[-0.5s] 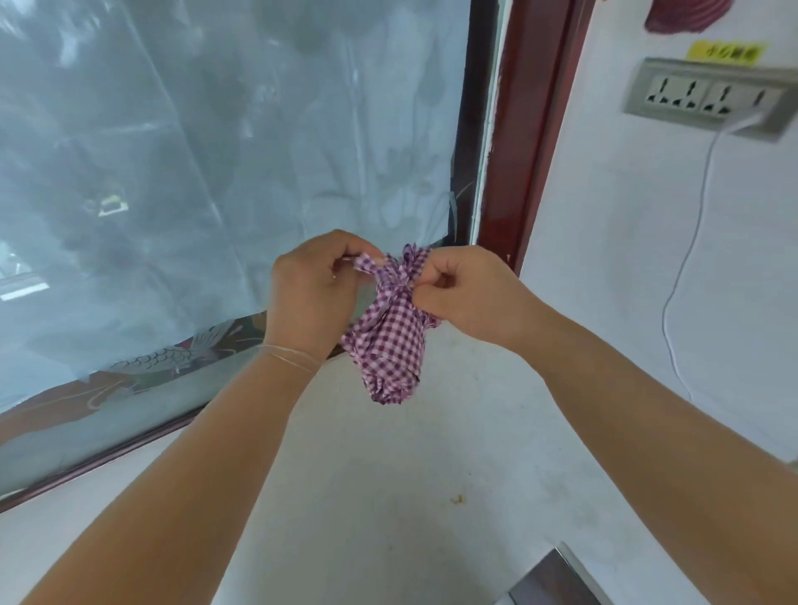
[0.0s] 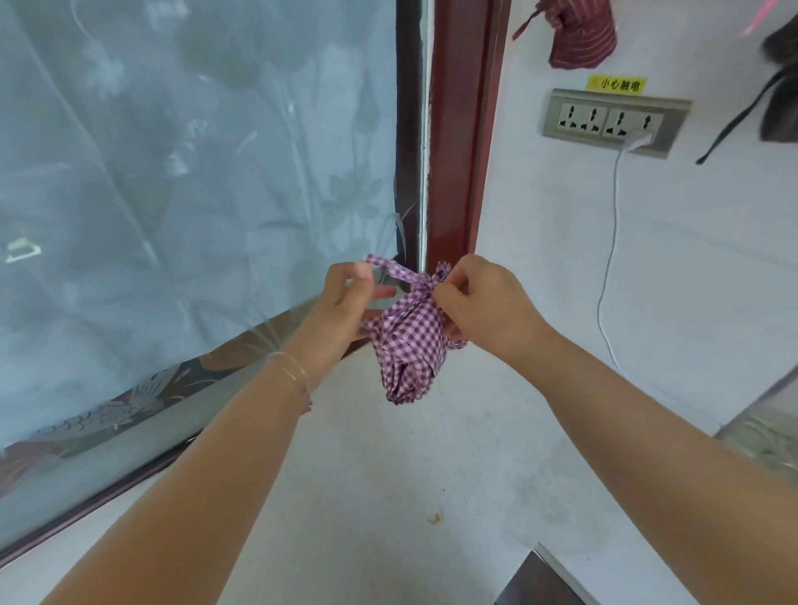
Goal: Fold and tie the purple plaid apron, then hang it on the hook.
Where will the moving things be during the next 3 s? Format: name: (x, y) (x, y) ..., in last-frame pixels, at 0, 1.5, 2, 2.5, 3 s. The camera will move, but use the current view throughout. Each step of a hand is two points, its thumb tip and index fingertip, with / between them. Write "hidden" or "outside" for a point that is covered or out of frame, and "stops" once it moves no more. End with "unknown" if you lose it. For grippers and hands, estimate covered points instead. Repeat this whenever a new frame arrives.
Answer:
purple plaid apron: (410, 334) outside outside outside outside
left hand: (378, 266)/(381, 278) outside outside outside outside
right hand: (432, 285)/(441, 295) outside outside outside outside

